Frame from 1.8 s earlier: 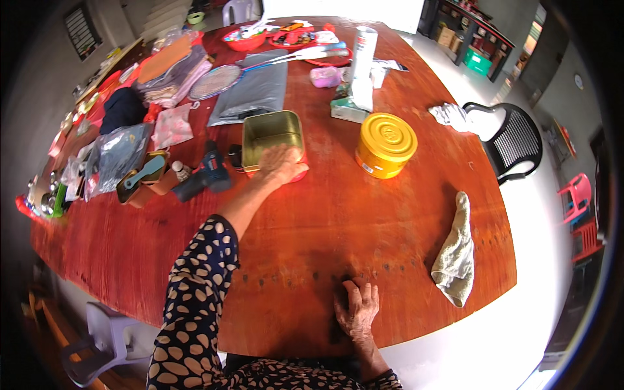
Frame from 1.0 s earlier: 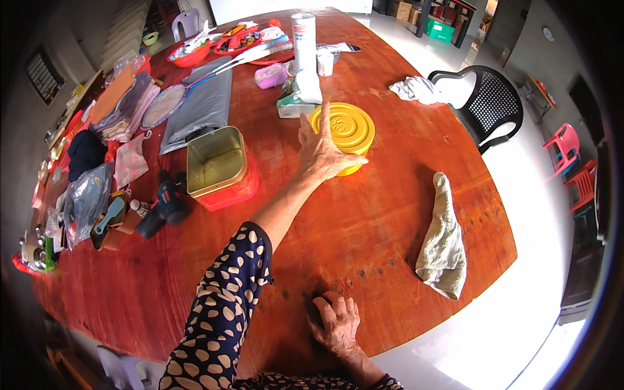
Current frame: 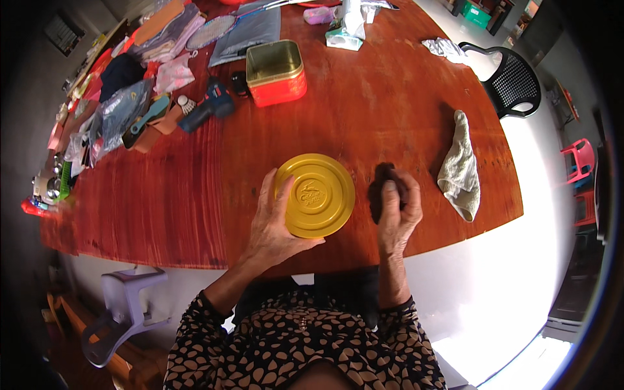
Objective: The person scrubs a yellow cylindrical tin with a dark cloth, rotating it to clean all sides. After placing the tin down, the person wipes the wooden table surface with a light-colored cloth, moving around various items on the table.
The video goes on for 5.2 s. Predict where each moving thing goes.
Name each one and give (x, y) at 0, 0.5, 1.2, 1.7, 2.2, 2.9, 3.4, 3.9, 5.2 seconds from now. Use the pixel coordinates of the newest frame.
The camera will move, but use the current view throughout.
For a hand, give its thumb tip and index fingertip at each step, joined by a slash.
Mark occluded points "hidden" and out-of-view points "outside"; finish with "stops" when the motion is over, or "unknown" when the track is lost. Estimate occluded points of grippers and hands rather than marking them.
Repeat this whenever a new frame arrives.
yellow cylindrical tin: (313, 196) (315, 199) (319, 200) (329, 197) (320, 199) (319, 199) (327, 199) (326, 197) (333, 196)
dark brown cloth: (384, 187) (325, 202) (314, 204) (291, 201) (328, 157) (338, 191) (292, 197) (306, 235) (291, 200)
left hand: (317, 240)/(291, 175) (300, 201)/(290, 173) (319, 222)/(294, 173) (319, 219)/(303, 184) (318, 217)/(294, 173) (313, 213)/(292, 175) (269, 188)/(293, 174) (273, 185)/(299, 172) (276, 191)/(299, 181)
right hand: (381, 186)/(386, 175) (330, 224)/(316, 198) (329, 220)/(306, 200) (294, 212)/(277, 196) (329, 169)/(323, 151) (349, 201)/(339, 179) (298, 206)/(289, 188) (322, 247)/(300, 236) (297, 206)/(289, 187)

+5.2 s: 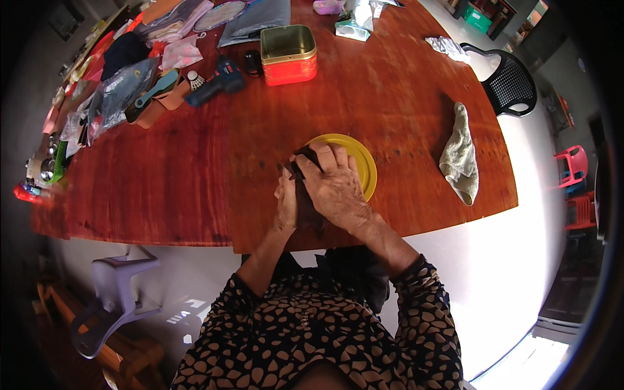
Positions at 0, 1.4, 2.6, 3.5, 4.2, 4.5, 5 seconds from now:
yellow cylindrical tin: (339, 174) (333, 175) (328, 171) (306, 173) (311, 182) (311, 183) (328, 202)
dark brown cloth: (303, 172) (342, 179) (355, 182) (327, 190) (329, 171) (330, 187) (366, 173)
left hand: (284, 166)/(306, 158) (291, 166)/(301, 152) (332, 205)/(332, 138) (307, 205)/(284, 141) (316, 217)/(301, 151) (315, 219)/(299, 151) (325, 244)/(326, 185)
right hand: (309, 177)/(301, 158) (362, 177)/(355, 161) (352, 199)/(361, 191) (312, 215)/(321, 198) (335, 195)/(334, 175) (334, 209)/(336, 191) (364, 176)/(362, 167)

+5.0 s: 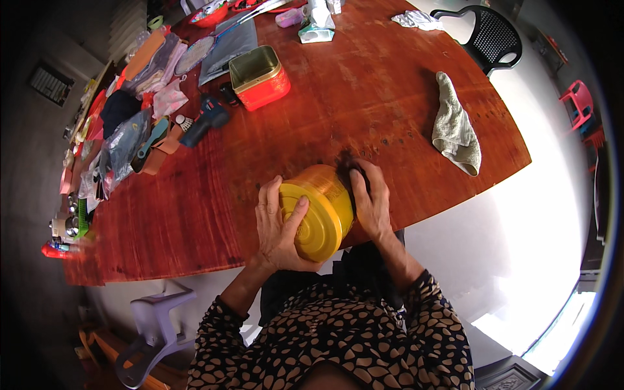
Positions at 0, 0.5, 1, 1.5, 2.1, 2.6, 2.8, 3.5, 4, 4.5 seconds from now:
yellow cylindrical tin: (316, 210) (328, 218) (332, 217) (302, 187) (305, 206) (306, 196) (312, 190) (313, 203) (302, 206) (293, 191)
dark brown cloth: (350, 173) (317, 166) (347, 176) (348, 177) (303, 174) (328, 179) (326, 213) (349, 168) (346, 177) (344, 211)
left hand: (326, 250)/(304, 195) (330, 260)/(327, 210) (329, 265)/(330, 197) (275, 202)/(298, 181) (273, 210)/(298, 193) (275, 202)/(304, 187) (272, 201)/(303, 185) (270, 207)/(299, 191) (267, 209)/(300, 191) (254, 199)/(290, 181)
right hand: (349, 176)/(345, 167) (323, 170)/(318, 164) (342, 213)/(346, 163) (312, 212)/(353, 175) (309, 187)/(306, 169) (323, 217)/(325, 190) (315, 242)/(313, 223) (358, 174)/(352, 153) (331, 196)/(336, 156) (348, 224)/(342, 204)

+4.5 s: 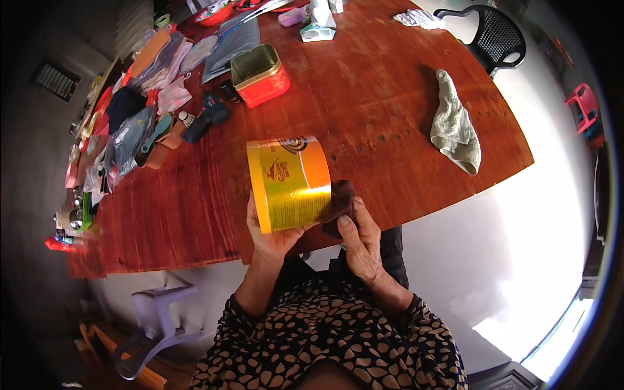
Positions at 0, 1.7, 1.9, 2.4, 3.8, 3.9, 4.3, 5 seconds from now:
yellow cylindrical tin: (290, 184) (344, 217) (346, 217) (349, 220) (332, 207) (328, 205) (338, 196) (330, 189)
dark brown cloth: (338, 205) (350, 183) (356, 184) (336, 224) (366, 178) (336, 169) (314, 199) (307, 217)
left hand: (252, 191)/(287, 174) (345, 244)/(298, 174) (346, 246)/(301, 173) (356, 254)/(316, 174) (325, 214)/(306, 171) (312, 200)/(300, 168) (292, 187)/(298, 167) (286, 183)/(294, 168)
right hand: (342, 217)/(337, 198) (361, 182)/(350, 168) (372, 194)/(358, 174) (360, 249)/(343, 240) (372, 184)/(368, 160) (351, 187)/(338, 160) (326, 217)/(309, 203) (324, 238)/(308, 225)

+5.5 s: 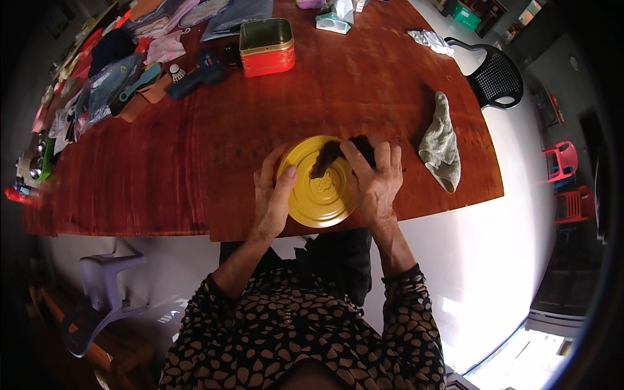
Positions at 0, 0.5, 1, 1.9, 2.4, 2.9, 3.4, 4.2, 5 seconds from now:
yellow cylindrical tin: (318, 182) (321, 181) (311, 179) (314, 166) (316, 162) (314, 160) (319, 159) (318, 157) (307, 162)
dark brown cloth: (346, 154) (329, 207) (317, 164) (309, 130) (284, 177) (312, 127) (308, 187) (292, 179) (334, 150)
left hand: (289, 166)/(284, 148) (282, 162)/(281, 147) (280, 161)/(287, 147) (269, 148)/(282, 145) (270, 145)/(292, 151) (278, 139)/(286, 140) (274, 143)/(285, 141) (270, 140)/(285, 140) (291, 152)/(284, 143)
right hand: (353, 163)/(348, 139) (343, 234)/(336, 218) (305, 176)/(321, 141) (310, 147)/(314, 117) (300, 195)/(283, 175) (321, 140)/(316, 117) (322, 208)/(310, 181) (310, 205)/(295, 176) (345, 171)/(342, 147)

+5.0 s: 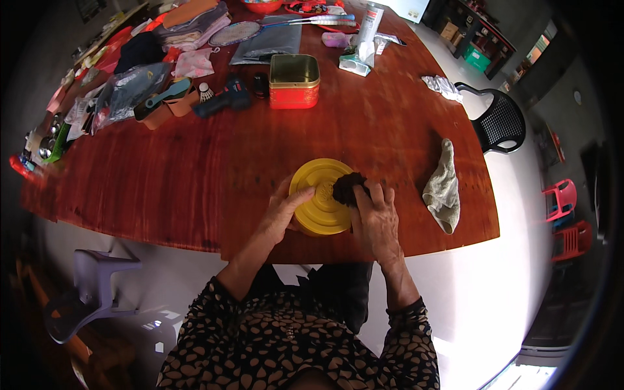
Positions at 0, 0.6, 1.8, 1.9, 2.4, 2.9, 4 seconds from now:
yellow cylindrical tin: (323, 197) (330, 198) (303, 185) (303, 177) (316, 196) (299, 180) (305, 201)
dark brown cloth: (349, 189) (316, 198) (341, 175) (319, 180) (352, 172) (333, 174) hidden
left hand: (311, 186)/(302, 177) (300, 178)/(298, 174) (277, 185)/(309, 182) (270, 183)/(302, 171) (277, 194)/(311, 190) (263, 182)/(301, 176) (254, 187)/(289, 183)
right hand: (357, 209)/(357, 187) (333, 223)/(323, 198) (343, 185)/(352, 161) (315, 212)/(329, 185) (357, 164)/(351, 158) (332, 197)/(346, 170) (324, 198)/(323, 184)

